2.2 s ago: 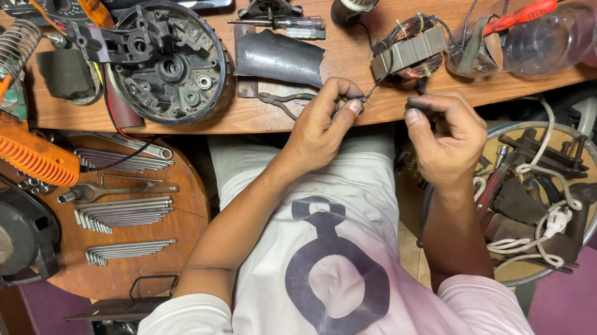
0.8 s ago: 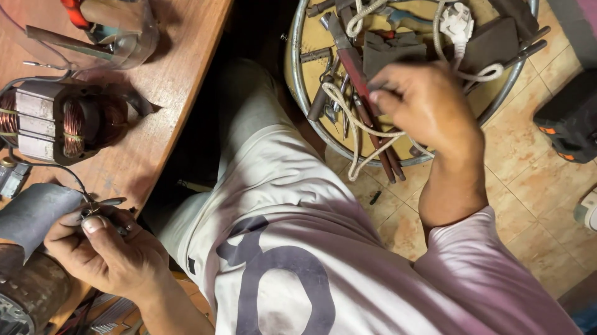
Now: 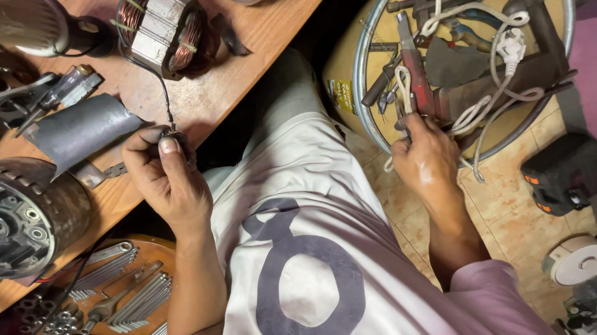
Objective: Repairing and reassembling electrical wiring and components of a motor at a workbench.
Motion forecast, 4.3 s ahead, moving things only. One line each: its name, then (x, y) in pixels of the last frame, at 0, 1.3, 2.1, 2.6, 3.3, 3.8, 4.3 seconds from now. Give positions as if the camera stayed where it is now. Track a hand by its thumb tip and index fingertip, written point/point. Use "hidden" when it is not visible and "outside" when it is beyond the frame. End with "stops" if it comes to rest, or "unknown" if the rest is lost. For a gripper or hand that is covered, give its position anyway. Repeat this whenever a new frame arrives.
small black brush holder with wire lead: (172, 136) (360, 109) stops
slim metal tweezers: (401, 119) (409, 108) (387, 109) (382, 110) (388, 105) stops
left hand: (163, 141)/(161, 142) (356, 111)/(363, 104) stops
right hand: (411, 144)/(402, 127) (424, 124)/(412, 108) (396, 114)/(394, 98) (390, 111)/(390, 99) (399, 103)/(396, 97) (401, 102)/(398, 97) (401, 110)/(398, 100)

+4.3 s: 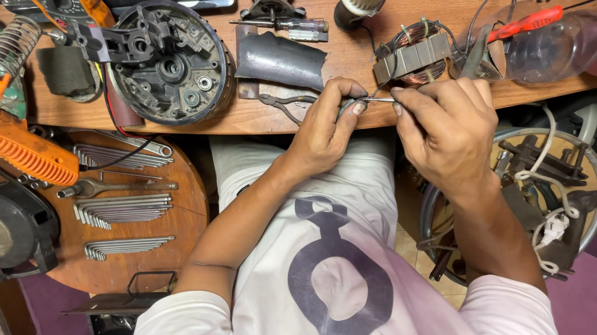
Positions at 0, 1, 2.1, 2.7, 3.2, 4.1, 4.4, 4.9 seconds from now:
slim metal tweezers: (386, 100) (384, 98) (388, 97) (414, 120) (454, 108) (428, 102) (427, 106) (429, 95)
right hand: (400, 101)/(397, 91) (391, 98)/(392, 88) (398, 94)/(397, 89) (442, 138)/(407, 102) (427, 112)/(418, 101) (410, 100)/(413, 93) (405, 105)/(412, 97) (411, 95)/(412, 90)

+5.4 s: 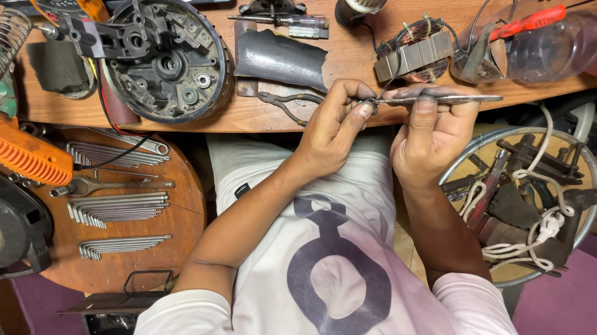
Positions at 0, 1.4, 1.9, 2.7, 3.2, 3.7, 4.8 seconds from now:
slim metal tweezers: (438, 100) (403, 131) (390, 143) (438, 95) (435, 87) (422, 78) (413, 86)
left hand: (364, 107)/(372, 97) (361, 98)/(367, 88) (361, 100)/(368, 91) (365, 103)/(369, 98) (363, 105)/(366, 99) (366, 111)/(373, 102) (371, 113)/(379, 107)
right hand: (425, 97)/(428, 94) (384, 122)/(393, 118) (377, 128)/(377, 128) (427, 95)/(436, 88) (421, 89)/(423, 80) (420, 78)/(412, 68) (424, 81)/(408, 76)

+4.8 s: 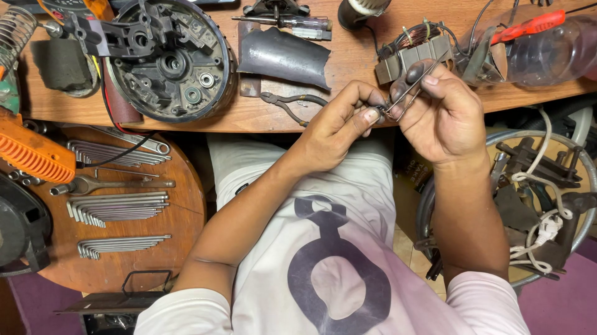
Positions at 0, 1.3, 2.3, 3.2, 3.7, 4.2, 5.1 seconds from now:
small black brush holder with wire lead: (376, 111) (362, 96) (363, 100) (366, 102) (371, 104) (375, 102) (376, 107)
left hand: (374, 112)/(382, 107) (361, 97)/(370, 94) (362, 102)/(367, 99) (362, 102)/(366, 98) (369, 103)/(375, 94) (374, 98)/(380, 94) (371, 101)/(379, 103)
right hand: (426, 81)/(410, 76) (372, 110)/(369, 106) (378, 104)/(377, 97) (383, 99)/(385, 96) (383, 101)/(388, 102) (384, 104)/(390, 102) (389, 104)/(390, 107)

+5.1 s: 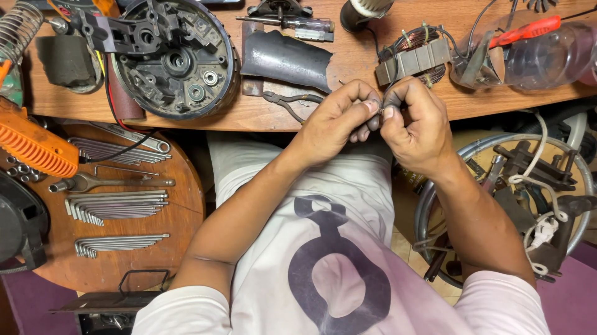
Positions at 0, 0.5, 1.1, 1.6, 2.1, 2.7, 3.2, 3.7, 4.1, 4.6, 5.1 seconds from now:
small black brush holder with wire lead: (377, 110) (374, 110) (360, 112) (367, 112) (365, 113) (360, 113) (374, 112) (381, 109) (382, 107) (371, 101) (371, 101)
left hand: (373, 104)/(380, 106) (372, 104)/(381, 97) (378, 111)/(381, 99) (381, 115)/(382, 105) (375, 116)/(380, 108) (372, 118)/(372, 112) (378, 116)/(386, 106) (382, 114)/(393, 99) (384, 113)/(392, 97) (374, 103)/(381, 93) (375, 105)/(380, 95)
right hand: (390, 107)/(391, 110) (389, 107)/(390, 110) (392, 102)/(391, 107) (390, 105)/(388, 110) (390, 108)/(388, 111) (384, 113)/(383, 117) (391, 107)/(389, 111) (391, 104)/(390, 114) (388, 107)/(388, 108) (392, 106)/(393, 93) (381, 107)/(386, 101)

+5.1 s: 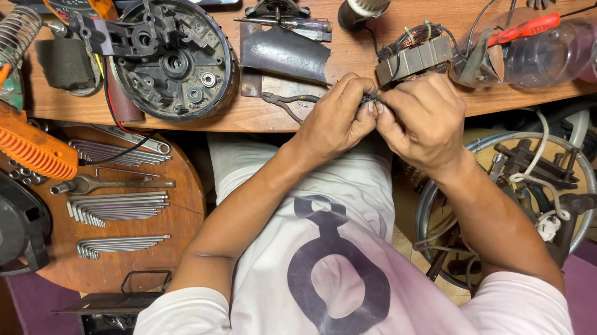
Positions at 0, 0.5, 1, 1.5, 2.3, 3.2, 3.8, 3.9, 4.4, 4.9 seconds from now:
small black brush holder with wire lead: (368, 99) (373, 97) (364, 95) (376, 101) (374, 101) (375, 100) (367, 96) (367, 96) (354, 93) (352, 94)
left hand: (372, 103)/(377, 92) (375, 104)/(381, 89) (370, 96)/(374, 88) (379, 108)/(382, 92) (376, 109)/(381, 94) (375, 108)/(381, 93) (369, 101)/(376, 88) (369, 101)/(375, 89) (359, 93)/(365, 83) (355, 98)/(360, 91)
right hand: (378, 104)/(384, 98) (390, 88)/(385, 108) (381, 95)/(378, 95) (385, 96)/(383, 105) (384, 98)/(384, 104) (386, 98)/(383, 111) (377, 101)/(381, 95) (376, 101)/(380, 95) (371, 98)/(378, 79) (377, 88)/(374, 75)

